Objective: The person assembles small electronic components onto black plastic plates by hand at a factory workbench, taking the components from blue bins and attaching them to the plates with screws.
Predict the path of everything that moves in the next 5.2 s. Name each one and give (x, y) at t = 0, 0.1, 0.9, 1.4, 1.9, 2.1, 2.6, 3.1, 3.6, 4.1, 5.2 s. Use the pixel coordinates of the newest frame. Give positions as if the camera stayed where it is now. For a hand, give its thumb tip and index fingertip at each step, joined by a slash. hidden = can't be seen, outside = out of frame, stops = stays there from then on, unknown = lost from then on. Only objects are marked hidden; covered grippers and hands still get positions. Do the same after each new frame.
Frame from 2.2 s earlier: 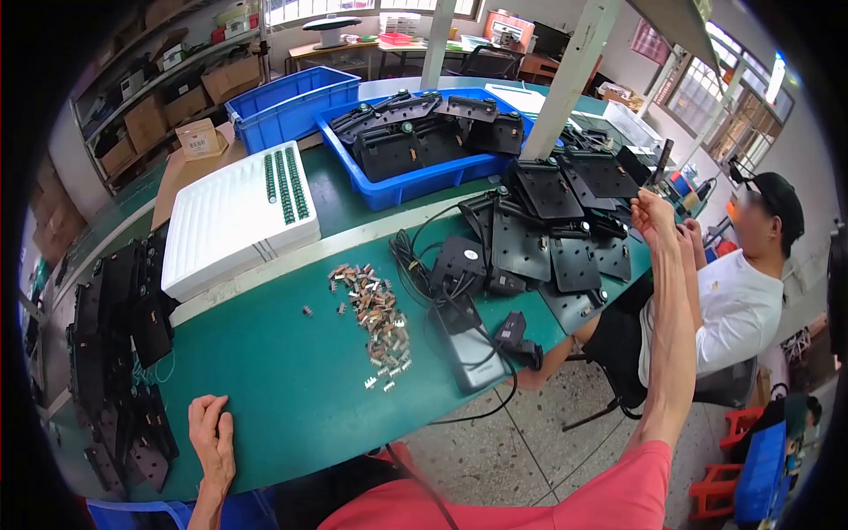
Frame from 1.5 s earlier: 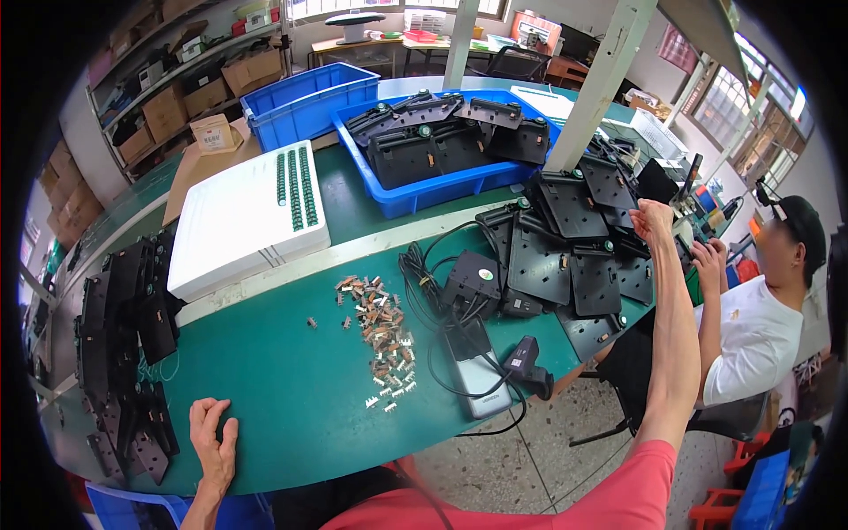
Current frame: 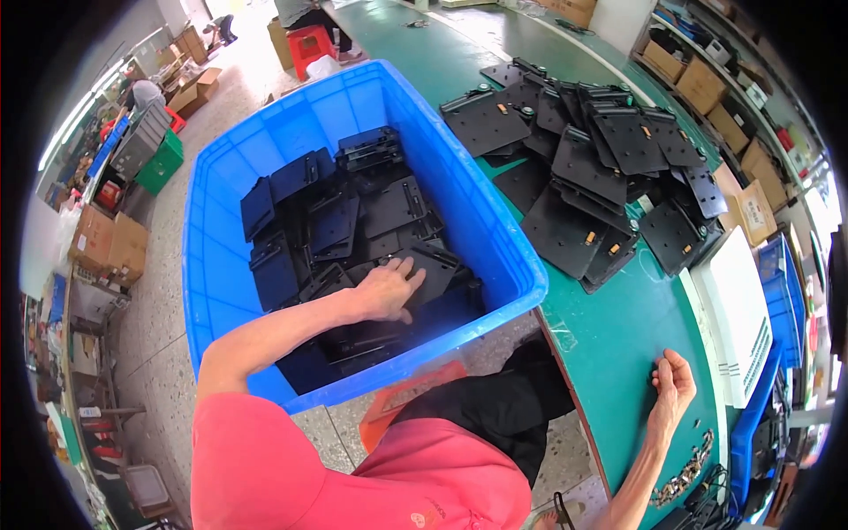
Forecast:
black plastic plate: (429, 272) (432, 271) (621, 302) (651, 385) (655, 384) (651, 383) (650, 387) (651, 386) hidden hidden hidden
small round green circuit board: hidden hidden hidden hidden hidden (749, 352) (755, 353) (724, 365) (696, 388) (685, 383) (686, 383)
left hand: (406, 316)/(419, 271) (403, 317)/(421, 273) (585, 295)/(585, 293) (620, 399)/(664, 390) (614, 414)/(648, 401) (612, 417)/(644, 402) (610, 422)/(643, 404) (612, 424)/(646, 406) unknown
right hand: (664, 360)/(665, 351) (665, 361)/(665, 353) (666, 370)/(675, 338) (677, 388)/(677, 376) (749, 363)/(748, 358) (747, 360)/(748, 351) (750, 355)/(754, 353) (718, 367)/(720, 357) (682, 388)/(690, 379) (674, 384)/(683, 382) (674, 386)/(681, 378)

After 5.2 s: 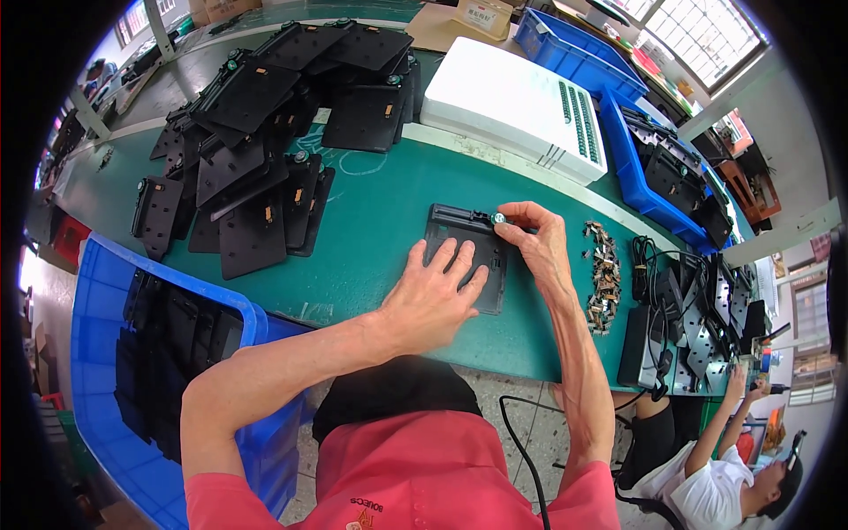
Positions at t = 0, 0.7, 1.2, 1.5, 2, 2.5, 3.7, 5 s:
right hand: (499, 228)/(501, 213) (517, 226)/(516, 204) (510, 227)/(505, 207) (510, 233)/(505, 210) (524, 226)/(521, 207) (589, 260)/(586, 245) (512, 275)/(510, 255) (502, 274)/(497, 255)

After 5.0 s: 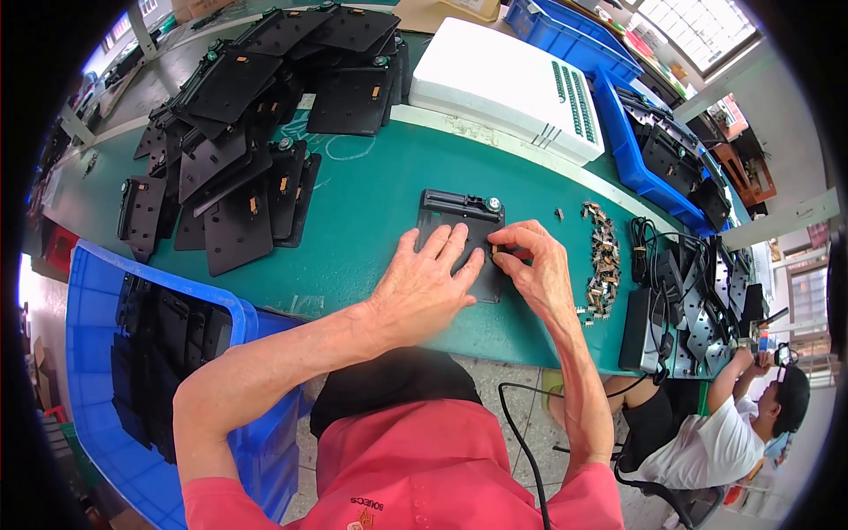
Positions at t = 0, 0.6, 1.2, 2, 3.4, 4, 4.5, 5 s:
black plastic plate: (465, 240) (459, 247) (451, 248) (454, 239) (610, 315) (728, 288) (737, 271) (732, 275)
small round green circuit board: (493, 204) (493, 204) (493, 204) (479, 184) (648, 246) hidden hidden hidden
small metal and brown slide switch: (494, 248) (493, 248) (485, 243) (486, 228) (636, 300) hidden hidden hidden
left hand: (465, 298)/(477, 252) (436, 233)/(440, 191) (427, 230)/(432, 175) (427, 212)/(430, 185) (412, 242)/(433, 221) (402, 260)/(422, 244) (393, 267)/(414, 249) (394, 267)/(415, 248)
right hand: (499, 257)/(493, 238) (501, 259)/(496, 238) (508, 277)/(509, 255) (495, 280)/(487, 266) (659, 368)/(647, 341) (745, 332)/(744, 328) (745, 301)/(743, 300) (734, 302)/(735, 299)

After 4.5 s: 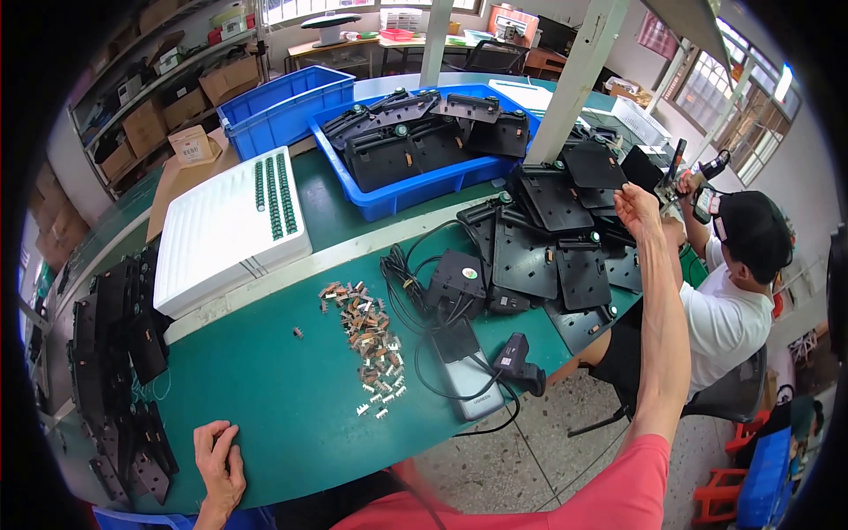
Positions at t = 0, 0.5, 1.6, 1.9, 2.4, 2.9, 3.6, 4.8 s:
black plastic plate: hidden hidden hidden hidden outside outside outside (254, 400)
left hand: (232, 452)/(233, 433) (232, 452)/(233, 433) (251, 445)/(247, 423) (263, 450)/(254, 431) (133, 528)/(120, 519) outside outside (207, 413)/(221, 421)
right hand: (625, 183)/(622, 184) (614, 195)/(615, 190) (281, 228)/(280, 219) (184, 339)/(186, 335) (198, 365)/(200, 363) (202, 367)/(203, 364) (199, 371)/(200, 368) (272, 357)/(266, 333)

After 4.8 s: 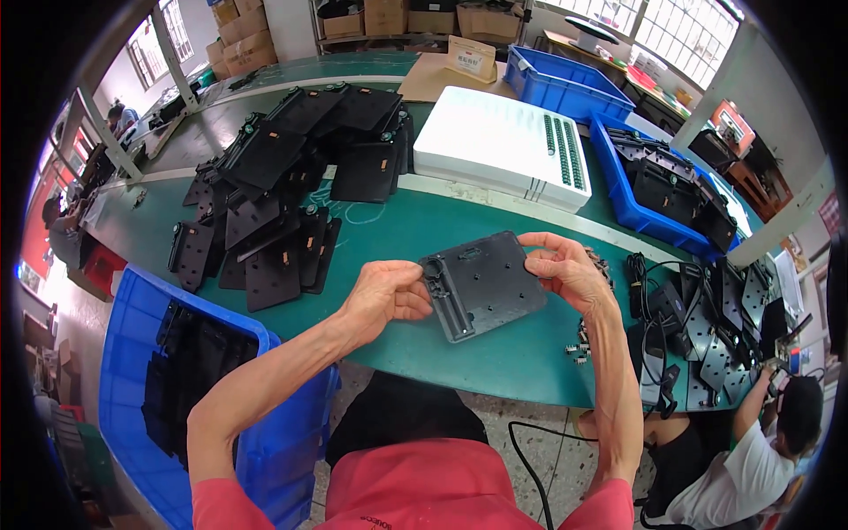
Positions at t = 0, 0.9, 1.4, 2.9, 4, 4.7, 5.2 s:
black plastic plate: (485, 285) (483, 288) (463, 299) (472, 312) (472, 306) stops
small round green circuit board: hidden hidden hidden (551, 154) (483, 176) (495, 177) (508, 262)
left hand: (416, 265)/(422, 281) (453, 280)/(463, 249) (439, 303)/(461, 280) (445, 315)/(472, 289) (451, 309)/(472, 287) (455, 304)/(474, 285) (457, 300)/(474, 282)
right hand: (524, 263)/(518, 243) (506, 319)/(507, 302) (554, 224)/(550, 208) (557, 156)/(552, 152) (488, 180)/(483, 172) (496, 180)/(491, 173) (504, 273)/(507, 253)

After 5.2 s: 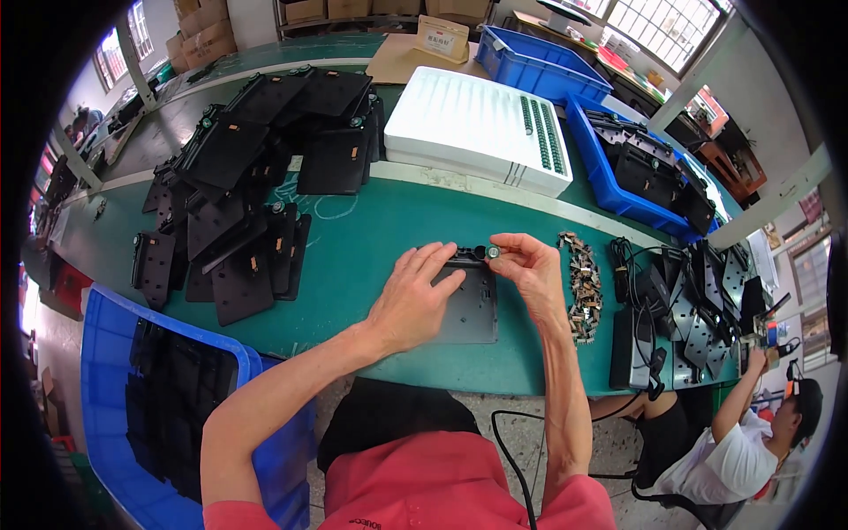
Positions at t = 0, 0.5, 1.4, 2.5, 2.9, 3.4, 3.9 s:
small round green circuit board: (493, 252) (482, 250) (484, 251) (495, 267) (490, 273) (511, 265) (514, 271)
right hand: (490, 263)/(491, 241) (476, 262)/(486, 246) (486, 256)/(490, 244) (488, 269)/(498, 266) (498, 270)/(493, 265) (510, 274)/(510, 254) (518, 280)/(515, 261)

